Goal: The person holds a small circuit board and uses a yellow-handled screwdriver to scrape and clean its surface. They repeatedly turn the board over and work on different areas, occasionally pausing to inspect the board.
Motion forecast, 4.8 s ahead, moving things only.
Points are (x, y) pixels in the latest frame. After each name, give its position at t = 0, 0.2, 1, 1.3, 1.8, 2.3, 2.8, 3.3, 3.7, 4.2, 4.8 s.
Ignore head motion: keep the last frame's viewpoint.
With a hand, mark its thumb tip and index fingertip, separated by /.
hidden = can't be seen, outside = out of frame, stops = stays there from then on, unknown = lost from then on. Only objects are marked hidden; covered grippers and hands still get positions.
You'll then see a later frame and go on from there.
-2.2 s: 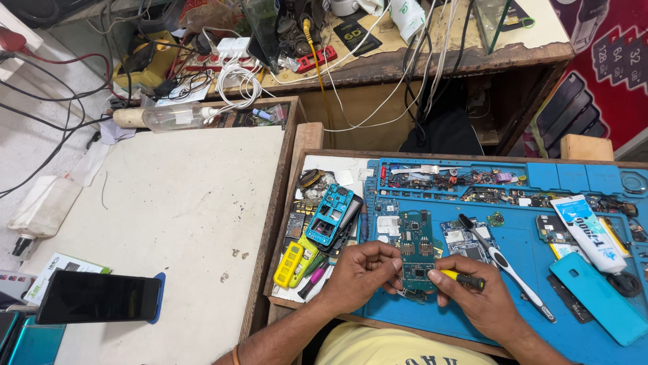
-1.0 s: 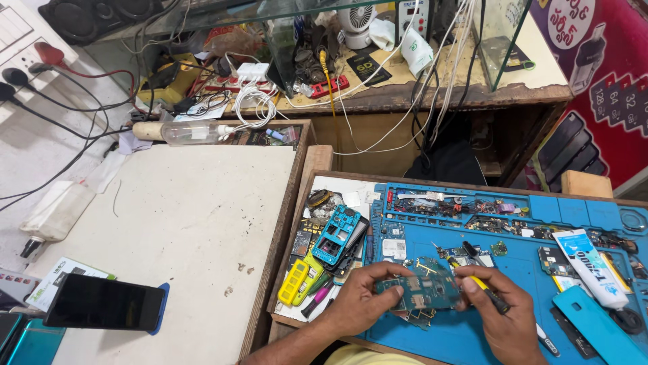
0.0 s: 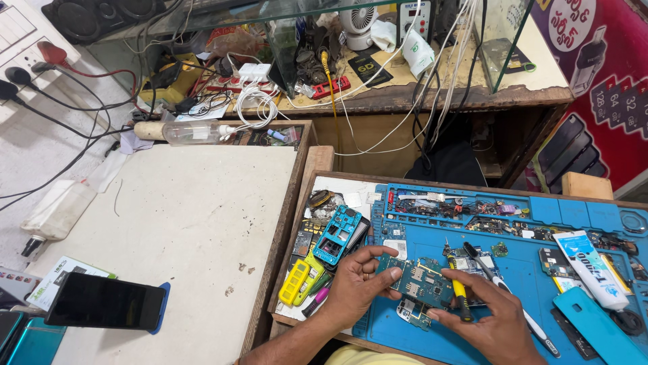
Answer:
yellow-handled screwdriver: (458, 285) (464, 284) (471, 291) (474, 289) (476, 286) (471, 291) stops
left hand: (396, 272)/(397, 254) (398, 274)/(399, 255) (397, 278)/(403, 253) (396, 276)/(402, 251) (389, 268)/(395, 254) (391, 271)/(393, 271) (391, 271)/(393, 270) (391, 269)/(394, 271) (392, 271)/(393, 269) (394, 272)/(395, 274) (393, 269)/(398, 276)
right hand: (433, 317)/(443, 273) (436, 310)/(449, 269) (445, 314)/(458, 273) (447, 310)/(463, 268) (449, 310)/(465, 268) (446, 312)/(460, 273) (446, 311)/(462, 275) (445, 312)/(460, 275) stops

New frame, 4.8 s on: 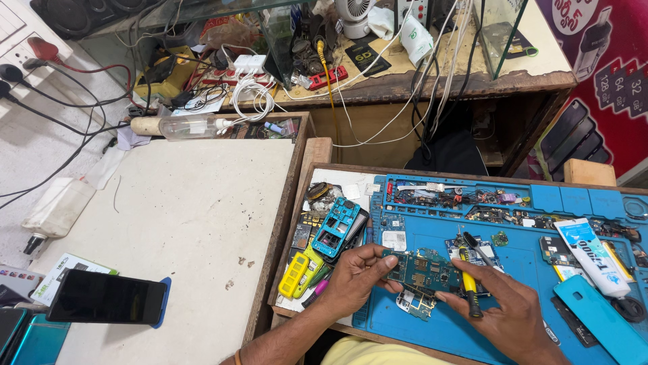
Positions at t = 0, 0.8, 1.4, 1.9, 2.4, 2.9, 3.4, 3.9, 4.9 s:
left hand: (391, 259)/(397, 266) (382, 251)/(399, 261) (390, 256)/(396, 267) (392, 261)/(393, 270) (401, 270)/(399, 265) (400, 279)/(400, 242) (398, 283)/(400, 248) (401, 287)/(400, 251) (399, 279)/(399, 256)

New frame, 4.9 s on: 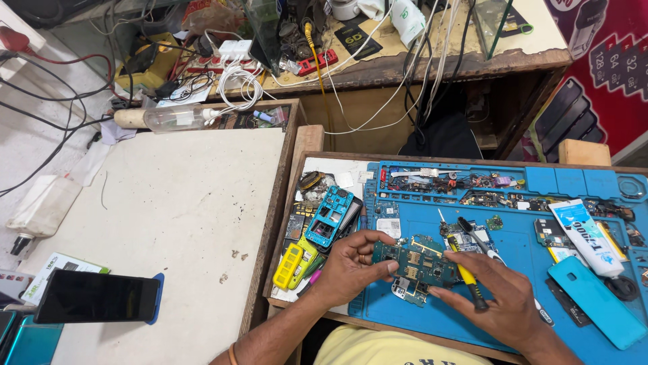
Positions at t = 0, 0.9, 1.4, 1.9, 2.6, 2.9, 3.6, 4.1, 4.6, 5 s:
yellow-handled screwdriver: (464, 271) (467, 280) (468, 281) (470, 278) (451, 281) (447, 279) (440, 278) (451, 270) (449, 274) (450, 276)
left hand: (393, 266)/(393, 243) (388, 270)/(391, 259) (391, 276)/(391, 267) (400, 278)/(399, 266) (402, 271)/(400, 266) (402, 268)/(399, 264) (416, 289)/(414, 274) (408, 278)/(407, 263) (413, 285)/(414, 268) (414, 287)/(415, 270)
right hand: (437, 296)/(449, 254) (451, 285)/(448, 269) (454, 286)/(454, 269) (454, 283)/(455, 264) (433, 286)/(429, 278) (427, 287)/(428, 278) (429, 284)/(423, 269) (439, 273)/(427, 264) (432, 280)/(426, 270) (431, 280)/(427, 274)

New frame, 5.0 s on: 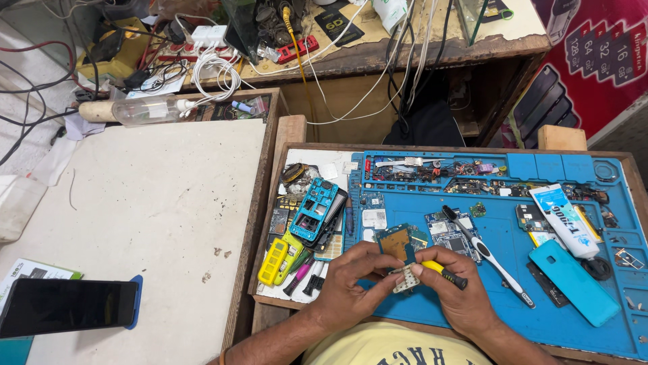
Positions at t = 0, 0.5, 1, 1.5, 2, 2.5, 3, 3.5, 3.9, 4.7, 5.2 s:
small green phone circuit board: (401, 260) (400, 250) (404, 253) (401, 251) (404, 254) (394, 244) (402, 247) (403, 249) (402, 250) (396, 262) (399, 250)
yellow-handled screwdriver: (434, 267) (435, 263) (436, 265) (436, 265) (436, 264) (430, 263) (429, 270) (433, 269) (432, 270) (427, 279) (432, 269)
left hand: (398, 280)/(399, 263) (393, 273)/(392, 239) (396, 278)/(395, 244) (394, 275)/(392, 238) (396, 280)/(395, 243) (390, 266)/(386, 232) (394, 273)/(397, 259) (395, 273)/(395, 269) (392, 276)/(390, 269) (393, 269)/(395, 270) (390, 266)/(394, 264)
right hand: (416, 271)/(412, 265) (419, 267)/(414, 255) (420, 271)/(417, 261) (419, 269)/(413, 261) (419, 267)/(414, 263) (418, 268)/(408, 255) (405, 286)/(407, 260) (412, 276)/(412, 268) (413, 274)/(411, 269) (409, 280)/(411, 269) (412, 271)/(412, 265)

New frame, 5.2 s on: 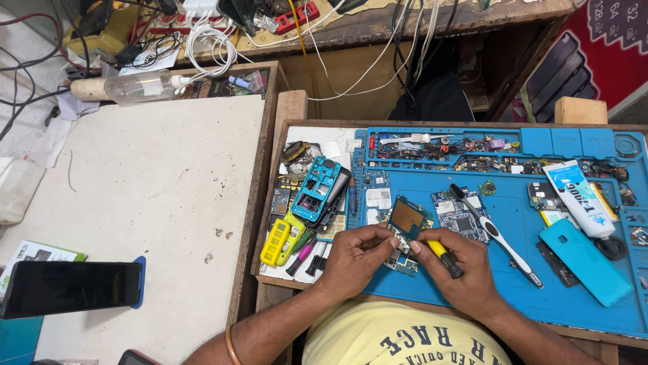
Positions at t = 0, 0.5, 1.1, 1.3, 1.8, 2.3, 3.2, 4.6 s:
small green phone circuit board: (403, 228) (405, 227) (402, 222) (401, 221) (398, 236) stops
left hand: (394, 244)/(397, 243) (394, 245)/(398, 240) (394, 248)/(397, 239) (396, 248)/(385, 230) (399, 250)/(394, 216) (395, 250)/(398, 226) (395, 249)/(396, 235) (397, 256)/(396, 236)
right hand: (416, 250)/(417, 244) (419, 246)/(419, 239) (420, 246)/(415, 234) (418, 251)/(412, 229) (417, 251)/(409, 244) stops

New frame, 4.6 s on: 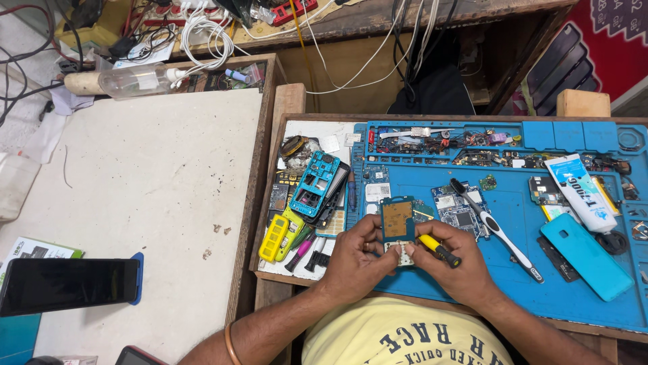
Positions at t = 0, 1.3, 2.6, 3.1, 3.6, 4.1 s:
yellow-handled screwdriver: (430, 243) (433, 230) (439, 233) (438, 233) (436, 235) (435, 245)
left hand: (398, 249)/(396, 229) (400, 248)/(401, 216) (395, 250)/(393, 214) (396, 251)/(391, 216) (397, 253)/(383, 194) (408, 268)/(396, 202)
right hand: (411, 251)/(410, 239) (416, 231)/(410, 230) (419, 232)/(413, 233) (418, 233)/(412, 233) (415, 237)/(414, 236) (408, 252)/(417, 244)

